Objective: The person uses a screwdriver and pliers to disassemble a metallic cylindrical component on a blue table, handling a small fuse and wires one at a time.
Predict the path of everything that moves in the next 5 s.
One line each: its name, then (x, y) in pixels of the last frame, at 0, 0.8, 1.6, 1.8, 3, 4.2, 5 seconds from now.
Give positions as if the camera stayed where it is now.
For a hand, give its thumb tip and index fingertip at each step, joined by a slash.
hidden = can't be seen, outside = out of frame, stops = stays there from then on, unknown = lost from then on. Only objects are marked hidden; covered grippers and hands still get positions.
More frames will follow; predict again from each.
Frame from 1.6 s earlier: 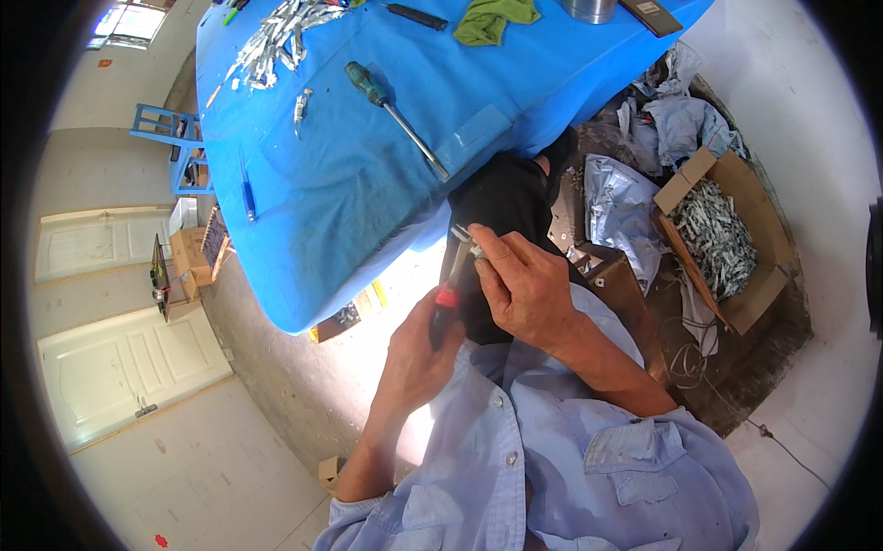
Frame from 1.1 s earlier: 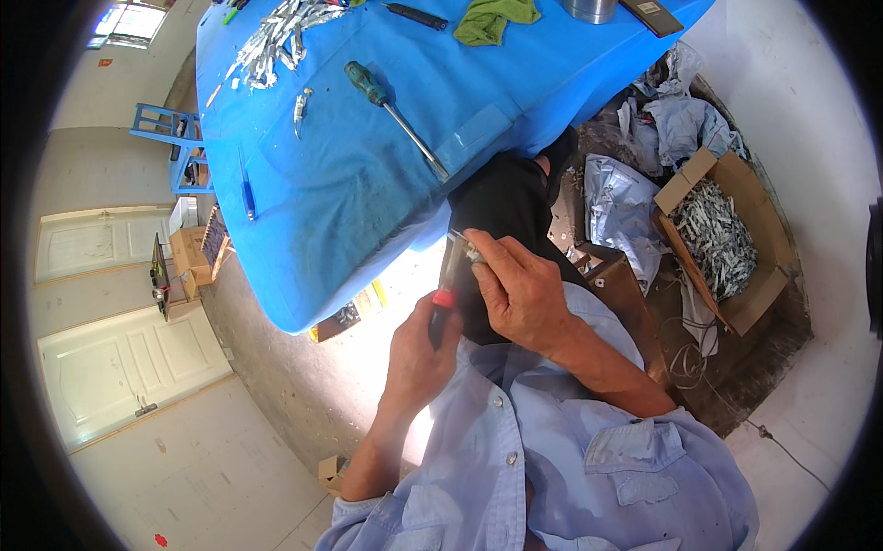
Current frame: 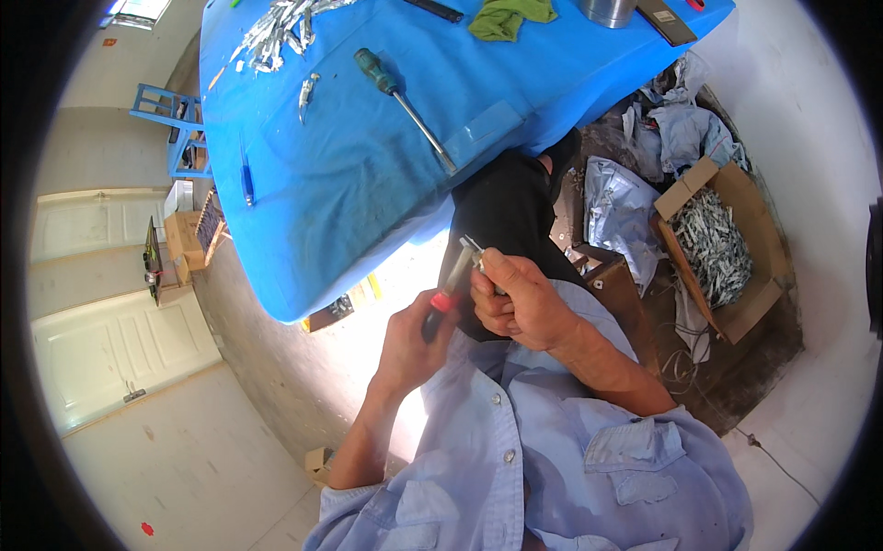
red and black pliers: (443, 299) (443, 280) (448, 277) (437, 280) (428, 293) (438, 297) (432, 287)
short metal cylinder: (480, 259) (474, 240) (482, 236) (487, 229) (467, 252) stops
small metal pin: (469, 241) (460, 225) (467, 223) (476, 214) hidden hidden (455, 240)
left hand: (453, 316)/(450, 296) (445, 303)/(437, 288) (453, 292)/(452, 287) (443, 298)/(442, 287) (431, 314)/(416, 285) (445, 321)/(435, 299) (424, 314)/(420, 286)
right hand: (488, 255)/(491, 296) (470, 253)/(483, 246) (490, 237)/(479, 263) (493, 232)/(477, 250) (462, 269)/(459, 245) (466, 266)/(459, 238) (470, 256)/(462, 238)

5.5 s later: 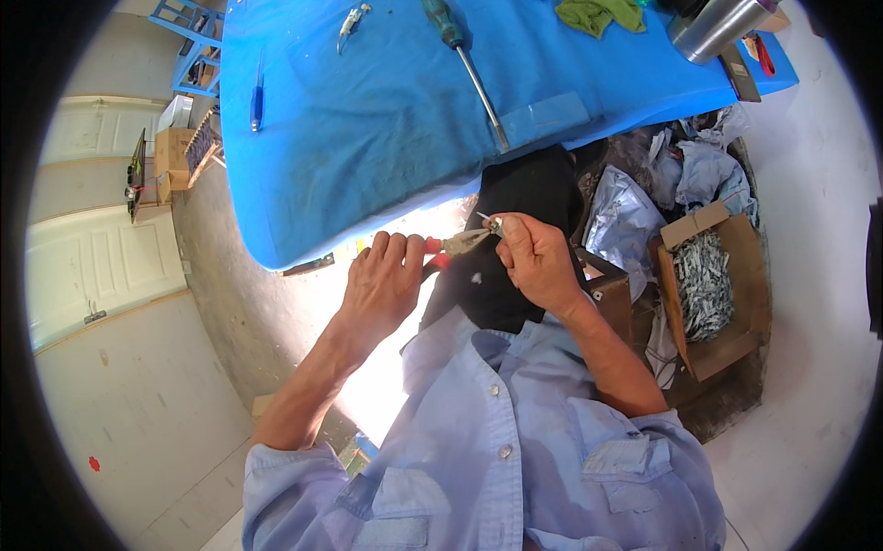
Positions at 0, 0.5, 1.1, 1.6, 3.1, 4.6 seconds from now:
red and black pliers: (437, 252) (419, 256) (418, 227) (403, 234) (345, 239) (336, 225)
short metal cylinder: (497, 226) (517, 227) (480, 269) (473, 282) (496, 263) (537, 223)
small metal pin: (483, 216) (499, 208) (459, 262) hidden (386, 263) hidden
left hand: (423, 264)/(420, 248) (422, 277)/(414, 260) (446, 259)/(441, 243) (432, 255)/(427, 240) (370, 258)/(367, 246) (363, 240)/(359, 230)
right hand: (507, 219)/(488, 225) (528, 214)/(496, 219) (490, 252)/(474, 262) (468, 289)/(470, 272) (482, 281)/(482, 254) (522, 235)/(530, 235)

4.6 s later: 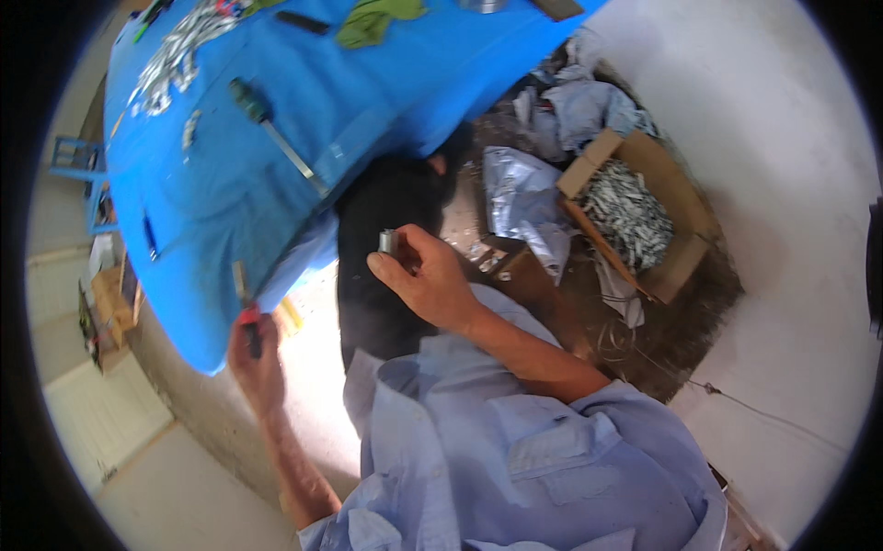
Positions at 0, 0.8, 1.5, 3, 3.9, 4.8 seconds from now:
red and black pliers: (248, 313) (211, 254) (212, 262) (217, 249) stops
short metal cylinder: (389, 242) (510, 204) (521, 180) (342, 237) hidden hidden
left hand: (265, 319)/(261, 311) (223, 257)/(202, 256) (223, 262)/(202, 260) (252, 275)/(218, 262) (376, 401)/(373, 400) (212, 374)/(218, 367)
right hand: (377, 260)/(390, 256) (498, 215)/(511, 206) (505, 188)/(520, 169) (338, 258)/(339, 242) (337, 306)/(335, 292) (328, 311)/(327, 302)

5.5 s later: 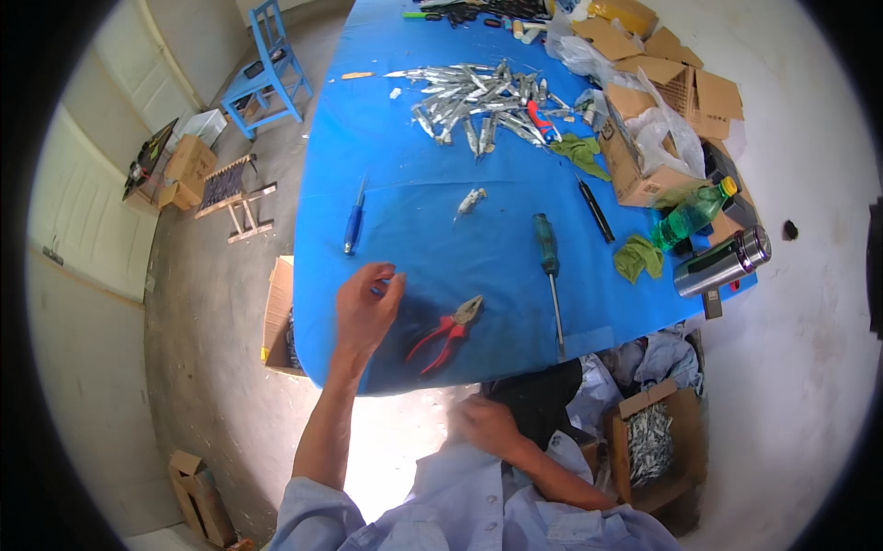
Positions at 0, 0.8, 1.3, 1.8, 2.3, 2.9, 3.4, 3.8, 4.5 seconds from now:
red and black pliers: (451, 328) (451, 328) (451, 328) (451, 328) (451, 328) (451, 328) (451, 328) (445, 325) (364, 294)
short metal part with wires: (470, 201) (482, 187) (461, 178) (550, 263) hidden hidden hidden hidden hidden
left hand: (399, 275)/(392, 269) (471, 194)/(467, 190) (451, 189)/(448, 187) (537, 267)/(529, 255) (616, 400)/(626, 369) (555, 376)/(546, 367) (496, 340)/(493, 336) (449, 339)/(436, 315) (373, 294)/(361, 278)
right hand: (454, 415)/(456, 415) (451, 422)/(452, 418) (449, 410)/(449, 411) (446, 396)/(447, 397) (455, 397)/(453, 380) (463, 394)/(461, 390) (473, 399)/(470, 401) (482, 404)/(479, 402) (559, 297)/(562, 292)

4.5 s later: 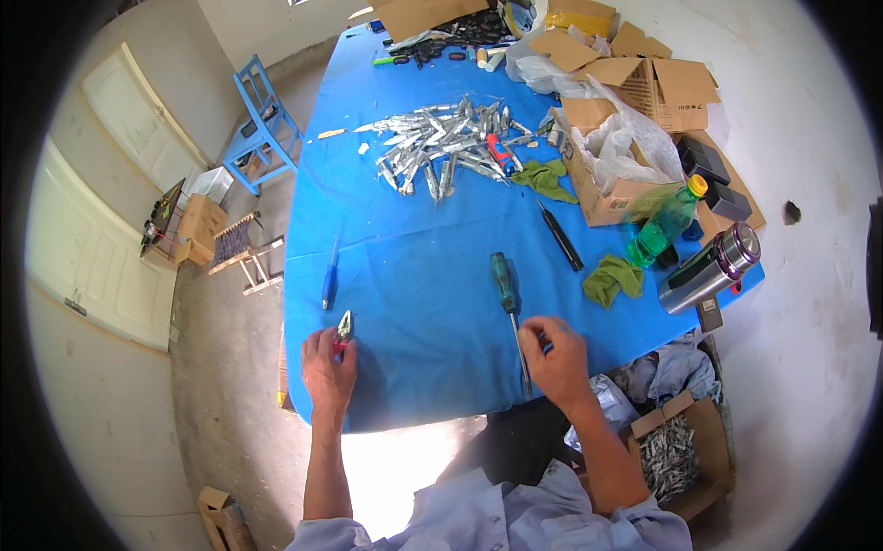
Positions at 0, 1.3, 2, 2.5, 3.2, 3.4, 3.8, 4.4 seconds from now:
green-handled screwdriver: (512, 314) (412, 195) (403, 199) (409, 198) (410, 201) (403, 198) (398, 197) (406, 200)
thin metal strip: hidden hidden (485, 191) (634, 421) hidden hidden hidden hidden
left hand: (351, 344)/(338, 331) (402, 230)/(421, 231) (404, 230)/(420, 231) (393, 224)/(409, 219) (396, 230)/(410, 228) (401, 228)/(416, 229) (404, 228)/(418, 228) (410, 232)/(421, 231)
right hand: (520, 335)/(524, 329) (460, 193)/(470, 188) (484, 194)/(483, 198) (644, 418)/(638, 417) (684, 419)/(687, 414) (640, 340)/(643, 333) (470, 214)/(477, 211) (446, 197)/(456, 193)

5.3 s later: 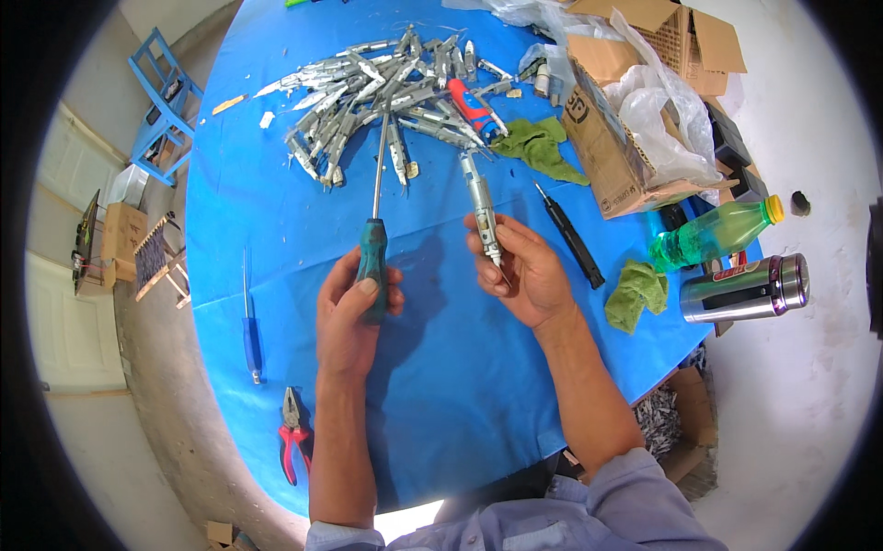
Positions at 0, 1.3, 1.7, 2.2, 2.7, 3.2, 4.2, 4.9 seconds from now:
green-handled screwdriver: (375, 220) hidden hidden (385, 225) (386, 227) (386, 227) (388, 227) (396, 225)
long metal cylindrical component: (481, 209) (488, 215) (489, 216) (491, 213) (490, 215) (493, 214) (477, 224) (492, 233)
right hand: (503, 225)/(471, 219) (508, 226)/(476, 212) (511, 226)/(476, 214) (512, 226)/(478, 215) (509, 229)/(477, 216) (514, 228)/(475, 216) (493, 240)/(459, 215) (508, 247)/(470, 228)

